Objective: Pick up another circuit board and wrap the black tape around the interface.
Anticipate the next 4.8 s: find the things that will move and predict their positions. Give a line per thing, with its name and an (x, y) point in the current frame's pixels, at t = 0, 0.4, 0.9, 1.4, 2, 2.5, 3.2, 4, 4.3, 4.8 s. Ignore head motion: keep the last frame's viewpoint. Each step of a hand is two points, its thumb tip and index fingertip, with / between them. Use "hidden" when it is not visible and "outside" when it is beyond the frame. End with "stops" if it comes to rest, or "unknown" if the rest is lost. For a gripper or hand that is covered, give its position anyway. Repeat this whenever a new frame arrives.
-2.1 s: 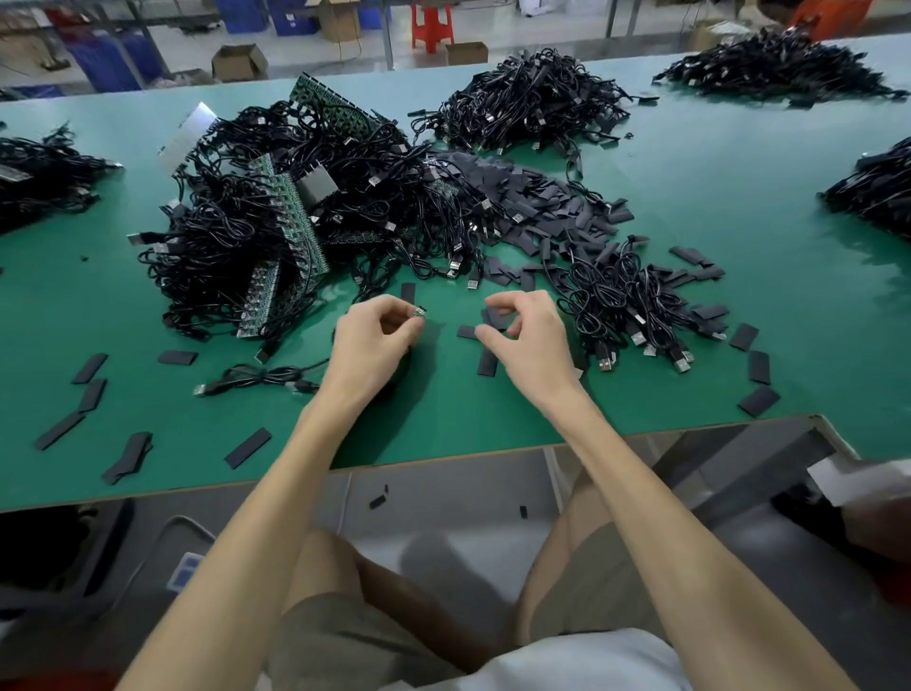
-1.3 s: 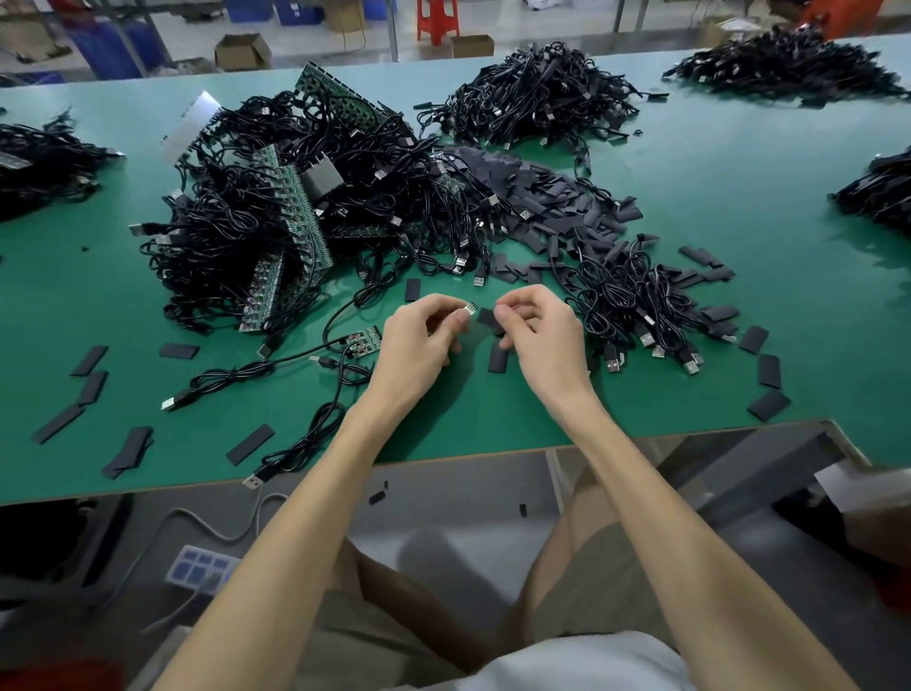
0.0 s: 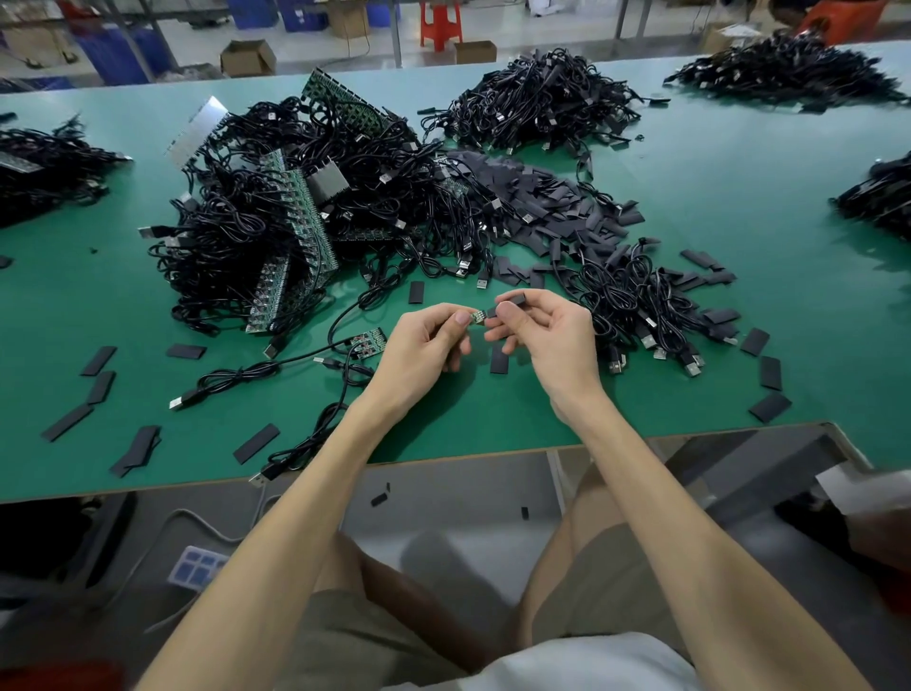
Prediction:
black USB cable with small circuit board: (474, 316) (476, 319) (464, 310) (467, 316) (473, 325) (472, 323) (468, 321) (465, 331) (473, 327) (464, 336)
flat black tape sleeve: (507, 305) (507, 305) (508, 304) (507, 306) (501, 306) (496, 309) (490, 313) (492, 330) (499, 325) (492, 334)
left hand: (463, 312)/(473, 332) (463, 312)/(474, 334) (447, 306)/(466, 323) (452, 310)/(463, 336) (460, 316)/(474, 343) (455, 314)/(465, 346) (455, 315)/(463, 348) (467, 322)/(459, 334) (470, 331)/(472, 325) (458, 340)/(465, 328)
right hand: (500, 306)/(498, 304) (501, 305)/(498, 306) (500, 305)/(496, 310) (499, 306)/(498, 311) (497, 305)/(494, 305) (490, 312)/(486, 310) (483, 325)/(481, 313) (474, 341)/(476, 328) (484, 333)/(485, 323) (474, 338)/(476, 328)

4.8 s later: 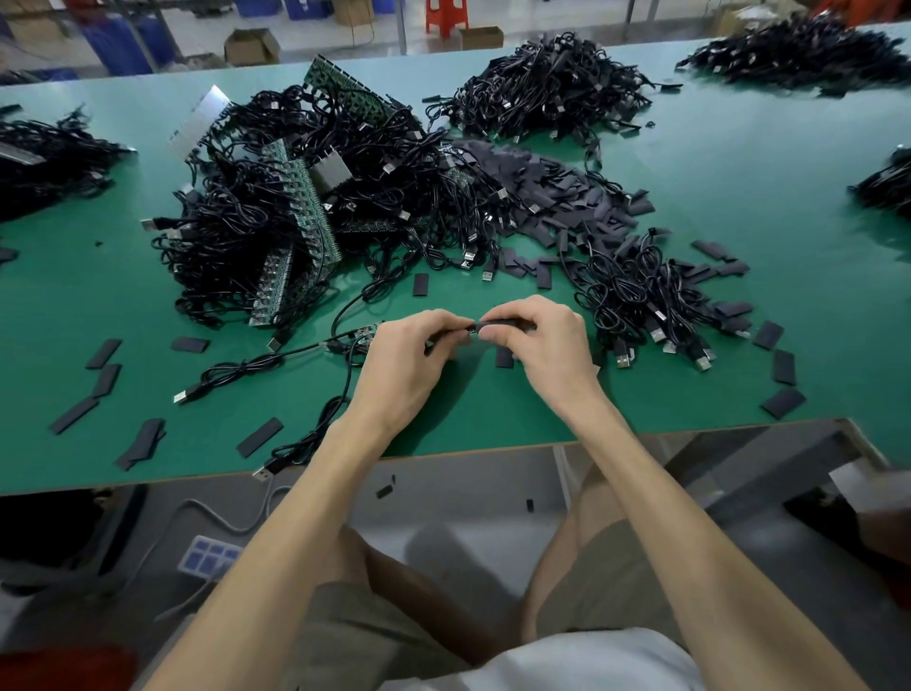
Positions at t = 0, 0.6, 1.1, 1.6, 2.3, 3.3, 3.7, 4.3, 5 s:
black USB cable with small circuit board: (470, 329) (467, 328) (467, 327) (466, 326) (464, 327) (450, 329) (442, 327) (444, 327) (459, 326)
flat black tape sleeve: (498, 326) (491, 328) (491, 327) (493, 327) (493, 326) (476, 327) (461, 328) (464, 327) (480, 329)
left hand: (464, 333)/(471, 321) (452, 328)/(462, 324) (462, 329)/(463, 321) (464, 326)/(459, 326) (455, 327)/(464, 323) (427, 333)/(445, 330) (422, 333)/(439, 331) (406, 339)/(443, 324) (452, 325)/(453, 335)

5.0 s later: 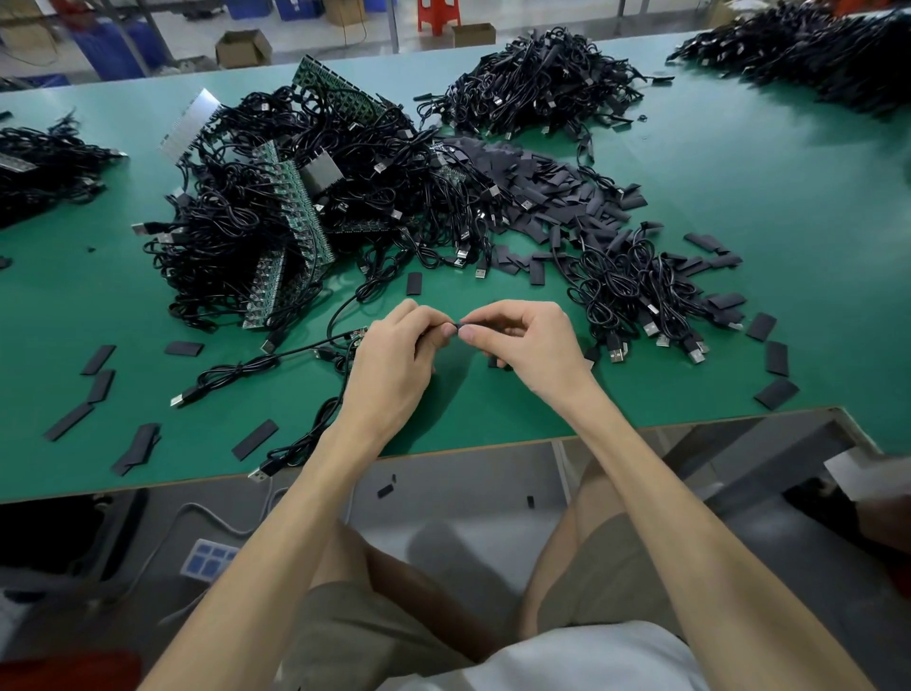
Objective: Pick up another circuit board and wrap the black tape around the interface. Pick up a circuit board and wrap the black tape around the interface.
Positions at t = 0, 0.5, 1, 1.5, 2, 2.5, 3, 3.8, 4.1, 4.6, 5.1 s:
black USB cable with small circuit board: (453, 323) (454, 326) (452, 329) (452, 330) (451, 331) (442, 341) (508, 255) hidden hidden hidden hidden
flat black tape sleeve: (474, 326) (477, 329) (478, 329) (477, 330) (473, 331) (515, 296) hidden hidden hidden hidden hidden
green circuit board panel with black cables: (350, 341) (350, 341) (350, 341) (350, 341) (350, 341) (350, 341) (350, 341) (395, 346) (410, 332) (466, 315) (469, 318)
left hand: (446, 323)/(447, 332) (444, 324)/(448, 331) (440, 328)/(449, 334) (439, 331)/(450, 334) (452, 330)/(453, 332) (441, 353)/(441, 330) (512, 213)/(521, 234) (410, 330)/(404, 307) (413, 350)/(402, 326) (465, 316)/(468, 320) (468, 315)/(470, 315)
right hand: (462, 332)/(462, 328) (463, 335)/(463, 329) (459, 336)/(463, 326) (459, 338)/(461, 327) (485, 315)/(472, 318) (530, 284)/(523, 288) (537, 286)/(519, 284) (458, 344)/(481, 309) (458, 342)/(472, 319) (477, 322)/(481, 318) (481, 320)/(488, 321)

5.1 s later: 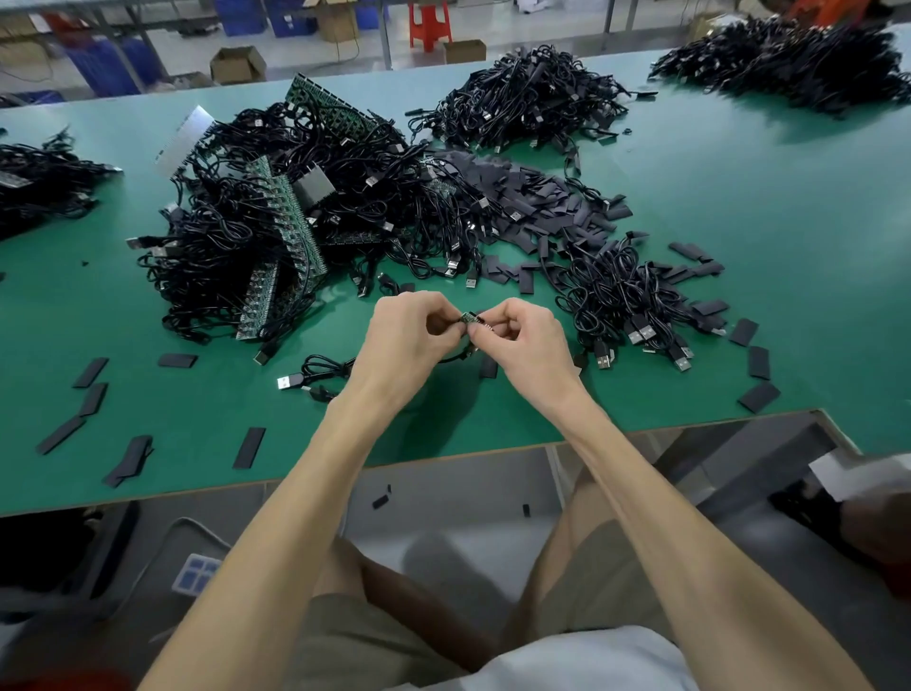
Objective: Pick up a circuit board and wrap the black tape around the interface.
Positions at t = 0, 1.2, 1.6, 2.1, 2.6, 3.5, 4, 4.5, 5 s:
second black USB cable with small circuit board: (470, 321) (437, 302) (442, 303) (465, 309) (447, 314) (441, 322) (444, 323) (447, 329) (458, 319)
flat black tape sleeve: (488, 368) (488, 368) (491, 356) (476, 312) (473, 318) (471, 315) (474, 311) (486, 305) (481, 306)
green circuit board panel with black cables: (455, 328) (300, 374) stops
left hand: (457, 325)/(459, 325) (422, 312)/(422, 313) (425, 309)/(424, 308) (453, 315)/(456, 316) (468, 330)/(467, 308) (461, 324)/(460, 314) (460, 326)/(454, 324) (473, 332)/(464, 324) (457, 318)/(457, 320)
right hand: (470, 329)/(478, 330) (458, 338)/(481, 315) (464, 374)/(489, 346) (465, 323)/(488, 312) (471, 298)/(477, 306) (460, 320)/(462, 315) (467, 323)/(465, 323) (489, 306)/(485, 308) (482, 311)/(477, 308)

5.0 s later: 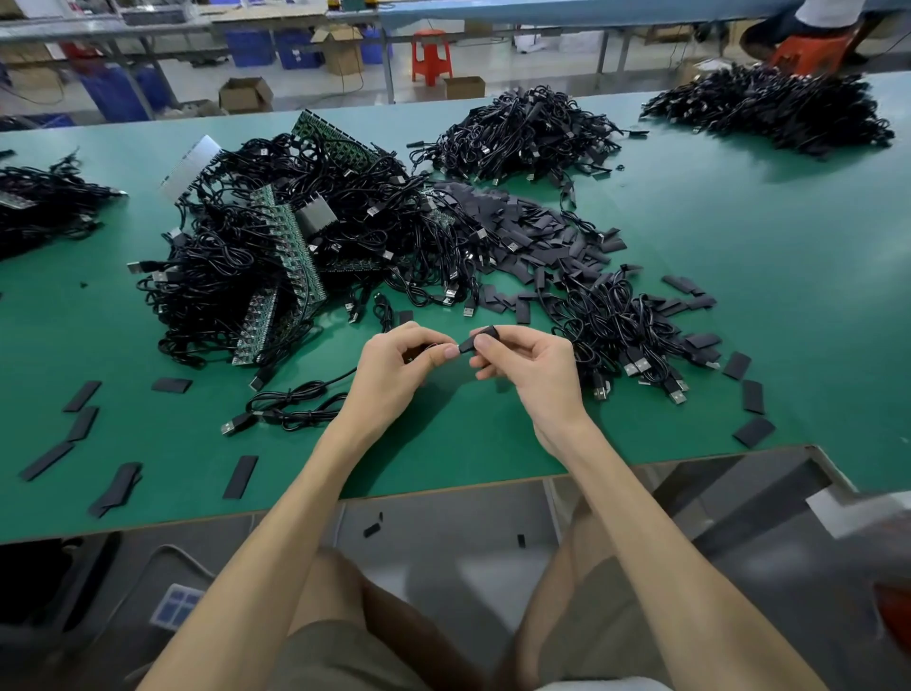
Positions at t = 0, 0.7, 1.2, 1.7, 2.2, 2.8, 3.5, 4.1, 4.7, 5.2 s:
flat black tape sleeve: (478, 339) (473, 349) (478, 353) (478, 357) (478, 358) (479, 362) (490, 355) (484, 362) stops
left hand: (455, 348)/(455, 349) (450, 353)/(455, 346) (449, 346)/(447, 341) (446, 352)/(447, 356) (452, 356)/(451, 355) (450, 360)/(450, 357) stops
right hand: (479, 342)/(474, 339) (461, 353)/(465, 349) (463, 358)/(460, 355) (461, 360)/(459, 359) (461, 360)/(456, 357) (459, 368)/(456, 359) (469, 348)/(463, 361) (463, 359)/(456, 360) (461, 362)/(456, 360) (461, 364)/(460, 353)

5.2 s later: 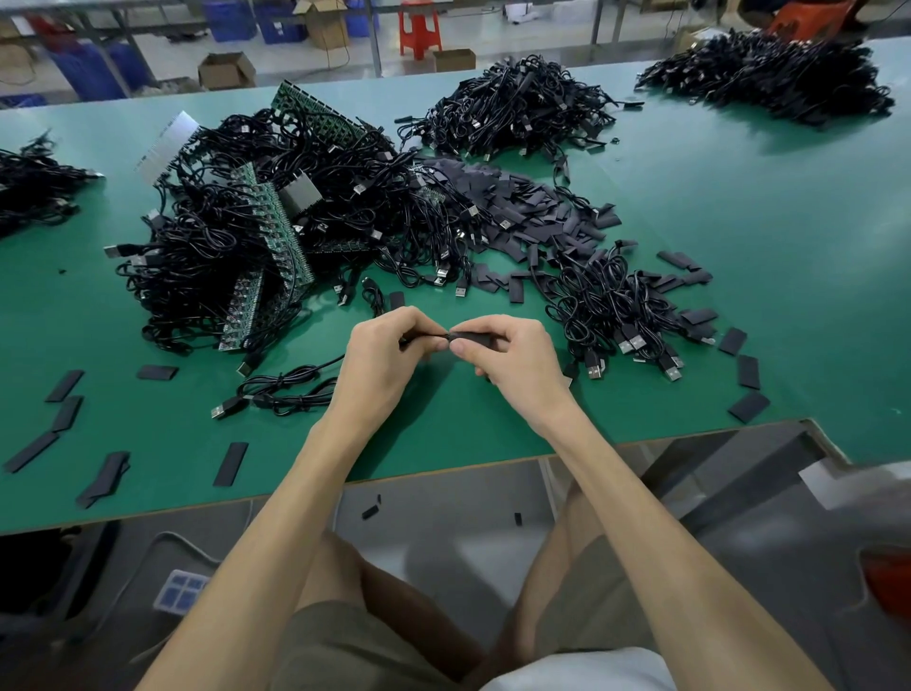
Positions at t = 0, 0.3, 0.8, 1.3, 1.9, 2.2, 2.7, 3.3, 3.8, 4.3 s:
second black USB cable with small circuit board: (444, 336) (442, 338) (442, 341) (441, 343) (439, 338) (445, 314) (457, 302) (422, 358) (448, 317) hidden
flat black tape sleeve: (474, 339) (472, 341) (470, 343) (471, 344) (462, 340) (490, 316) (525, 300) (460, 335) (510, 302) hidden
green circuit board panel with black cables: (288, 389) (288, 389) (288, 389) (288, 389) (288, 389) (288, 389) (408, 298) (421, 295) (347, 309) (347, 309)
left hand: (439, 342)/(443, 337) (434, 344)/(442, 340) (421, 349)/(440, 343) (425, 348)/(442, 344) (431, 342)/(438, 337) (432, 334)/(436, 308) (412, 315)/(402, 286) (394, 305)/(404, 294) (412, 314)/(426, 297) (444, 291)/(451, 301)
right hand: (454, 345)/(453, 334) (454, 347)/(451, 337) (453, 351)/(451, 339) (450, 351)/(452, 340) (481, 322)/(465, 324) (514, 303)/(494, 305) (550, 295)/(530, 295) (478, 320)/(464, 327) (534, 293)/(513, 296) (477, 327)/(476, 305)

